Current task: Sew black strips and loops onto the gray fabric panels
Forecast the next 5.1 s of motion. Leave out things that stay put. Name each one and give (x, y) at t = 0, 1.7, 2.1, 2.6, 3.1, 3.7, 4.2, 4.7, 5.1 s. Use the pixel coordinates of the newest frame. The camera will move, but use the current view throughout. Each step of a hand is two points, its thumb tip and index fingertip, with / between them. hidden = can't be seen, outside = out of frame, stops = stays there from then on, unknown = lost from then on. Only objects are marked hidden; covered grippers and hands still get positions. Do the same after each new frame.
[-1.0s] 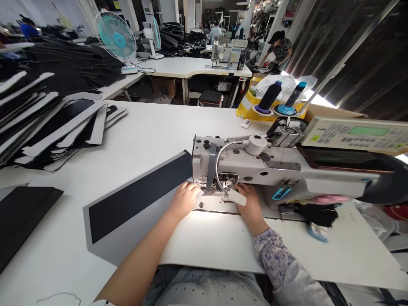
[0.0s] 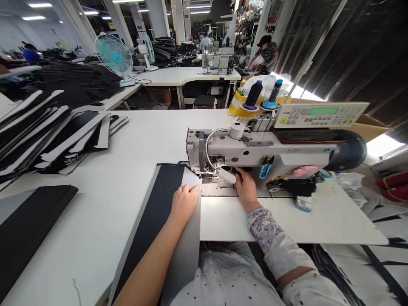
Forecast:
gray panel with black stripe: (163, 225) (170, 201) (173, 190) (180, 180) (188, 188) (188, 188) (188, 188) (188, 188) (172, 193)
blue-wrapped bundle of labels: (303, 204) (303, 204) (303, 204) (304, 198) (283, 200) (269, 206) (266, 208) (271, 197) (271, 197)
white printed label: hidden hidden hidden hidden hidden hidden (295, 200) (248, 194) (195, 182)
small black fabric loop: (235, 173) (203, 179) hidden hidden hidden hidden hidden hidden hidden
left hand: (195, 193)/(198, 187) (196, 185)/(200, 180) (196, 180)/(198, 179) (197, 190)/(197, 182) (263, 207)/(264, 202) (274, 197)/(278, 204) (275, 196)/(277, 209) (242, 187)/(242, 188) (192, 181)/(189, 186)
right hand: (238, 175)/(236, 169) (205, 178)/(203, 178) (212, 184)/(208, 181) (306, 193)/(308, 190) (280, 203)/(290, 191) (291, 201)/(283, 200) (308, 197)/(301, 197) (258, 193)/(256, 194) unknown

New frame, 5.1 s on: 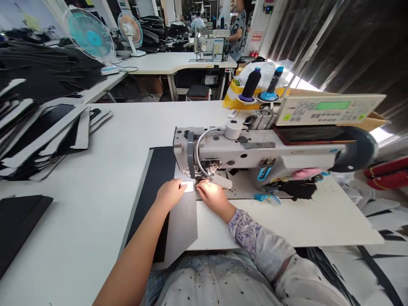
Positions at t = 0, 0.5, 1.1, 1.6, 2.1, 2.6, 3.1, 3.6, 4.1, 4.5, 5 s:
gray panel with black stripe: (159, 204) (158, 203) (158, 190) (156, 192) (155, 190) (155, 189) (158, 177) (161, 166) (162, 160) (154, 171) (139, 206)
white printed label: (188, 186) (189, 184) hidden hidden hidden hidden hidden hidden hidden hidden (159, 169)
small black fabric loop: hidden hidden hidden (192, 186) (195, 183) (195, 183) hidden hidden hidden hidden (173, 168)
left hand: (184, 185)/(181, 191) (190, 188)/(191, 186) (185, 178)/(188, 179) (184, 196)/(188, 189) (188, 191)/(192, 184) (187, 191)/(193, 184) (186, 183)/(188, 183) (186, 187)/(188, 185) (185, 179)/(186, 180) (183, 183)/(186, 181) (189, 192)/(194, 188)

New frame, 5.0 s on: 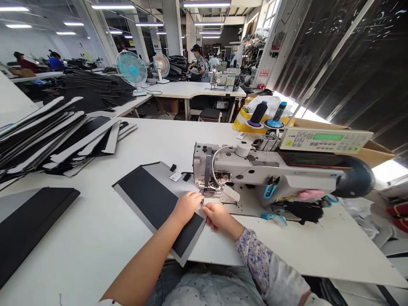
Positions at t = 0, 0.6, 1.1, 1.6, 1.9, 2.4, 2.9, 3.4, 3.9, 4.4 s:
gray panel with black stripe: (159, 204) (163, 200) (163, 198) (166, 183) (168, 176) (166, 177) (164, 179) (160, 181) (141, 219) (141, 218)
white printed label: (175, 177) (178, 175) (179, 175) (180, 164) (182, 158) (180, 160) (179, 161) (176, 162) (155, 185) (155, 183)
small black fabric loop: (173, 167) (176, 167) (177, 166) (178, 157) (180, 152) (178, 153) (176, 154) (172, 155) (144, 182) (145, 180)
small black fabric loop: (187, 177) (189, 176) (190, 175) (190, 164) (191, 159) (190, 160) (189, 161) (185, 161) (165, 178) (165, 176)
left hand: (198, 202)/(204, 199) (202, 223)/(207, 208) (198, 215)/(207, 211) (196, 195)/(200, 195) (195, 188)/(198, 190) (195, 188)/(198, 188) (194, 187)/(198, 187) (193, 186)/(195, 185) (200, 198)/(206, 194) (200, 200)/(206, 195)
right hand: (204, 210)/(206, 216) (208, 215)/(211, 219) (204, 217)/(207, 221) (204, 204)/(204, 200) (205, 199)/(204, 193) (204, 198)/(206, 195) (204, 198)/(206, 196) (204, 197)/(206, 197) (207, 197)/(205, 198) (204, 203)/(203, 201)

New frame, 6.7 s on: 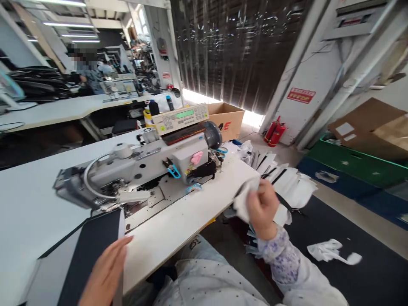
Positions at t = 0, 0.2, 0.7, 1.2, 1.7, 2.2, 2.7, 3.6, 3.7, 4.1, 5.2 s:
gray panel with black stripe: hidden (70, 291) outside outside outside outside outside outside outside (80, 278) (87, 232)
long light gray fabric strip: (245, 200) (133, 182) outside (123, 305) outside outside outside outside (128, 302) (130, 271) (126, 228)
white printed label: hidden outside outside outside outside outside outside outside outside (42, 288) (59, 222)
small black fabric loop: hidden outside outside outside outside outside outside outside outside outside (43, 239)
small black fabric loop: hidden hidden outside outside outside outside outside outside (22, 305) (33, 274) (53, 214)
right hand: (247, 197)/(251, 204) outside (109, 301)/(97, 302) outside outside outside (129, 304)/(129, 305) (134, 265)/(133, 270) (133, 264)/(132, 269) (134, 259)/(131, 265) (130, 249)/(129, 253)

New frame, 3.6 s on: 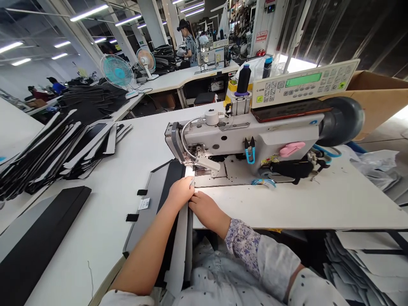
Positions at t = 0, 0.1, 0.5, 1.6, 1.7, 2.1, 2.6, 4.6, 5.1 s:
gray panel with black stripe: (158, 212) (159, 208) (162, 192) (170, 168) (171, 167) (174, 156) (172, 154) (37, 158) (37, 158)
gray fabric panel: hidden hidden hidden hidden hidden hidden hidden outside (144, 222)
long light gray fabric strip: (182, 229) (181, 222) (186, 206) (190, 178) (191, 177) (193, 132) (192, 128) (48, 154) (48, 154)
white printed label: (144, 203) (145, 199) (150, 186) (160, 152) (158, 153) (161, 144) (160, 142) hidden hidden
small black fabric loop: (132, 218) (133, 213) (139, 197) (153, 159) (151, 160) (155, 151) (154, 148) hidden hidden
small black fabric loop: (142, 192) (143, 188) (148, 176) (158, 146) (156, 147) (159, 139) (157, 137) hidden hidden
left hand: (189, 187)/(193, 178) (188, 185)/(192, 177) (189, 185)/(193, 177) (185, 190)/(190, 186) (187, 188)/(191, 185) (188, 178)/(192, 176) (184, 173)/(186, 173) outside (176, 218)/(173, 220)
right hand: (193, 207)/(191, 210) (193, 206)/(191, 209) (194, 203)/(191, 205) (193, 195)/(192, 197) (194, 191)/(192, 193) (195, 178)/(193, 177) (201, 183)/(194, 180) unknown

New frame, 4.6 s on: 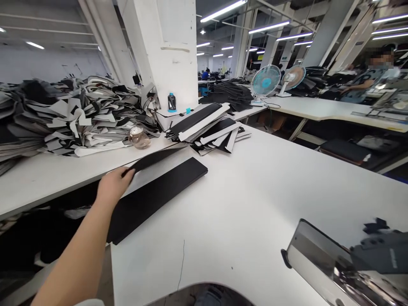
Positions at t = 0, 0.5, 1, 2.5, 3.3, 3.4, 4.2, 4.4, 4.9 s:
gray fabric panel: (156, 157) (254, 258) (310, 235) (320, 213) (322, 202) (322, 202) (269, 241) (266, 246) (266, 237)
left hand: (139, 173)/(137, 175) outside outside (339, 276)/(341, 278) (335, 256)/(339, 263) (336, 256)/(339, 262) outside/(329, 302) (345, 288)/(356, 284) (339, 277)/(353, 277)

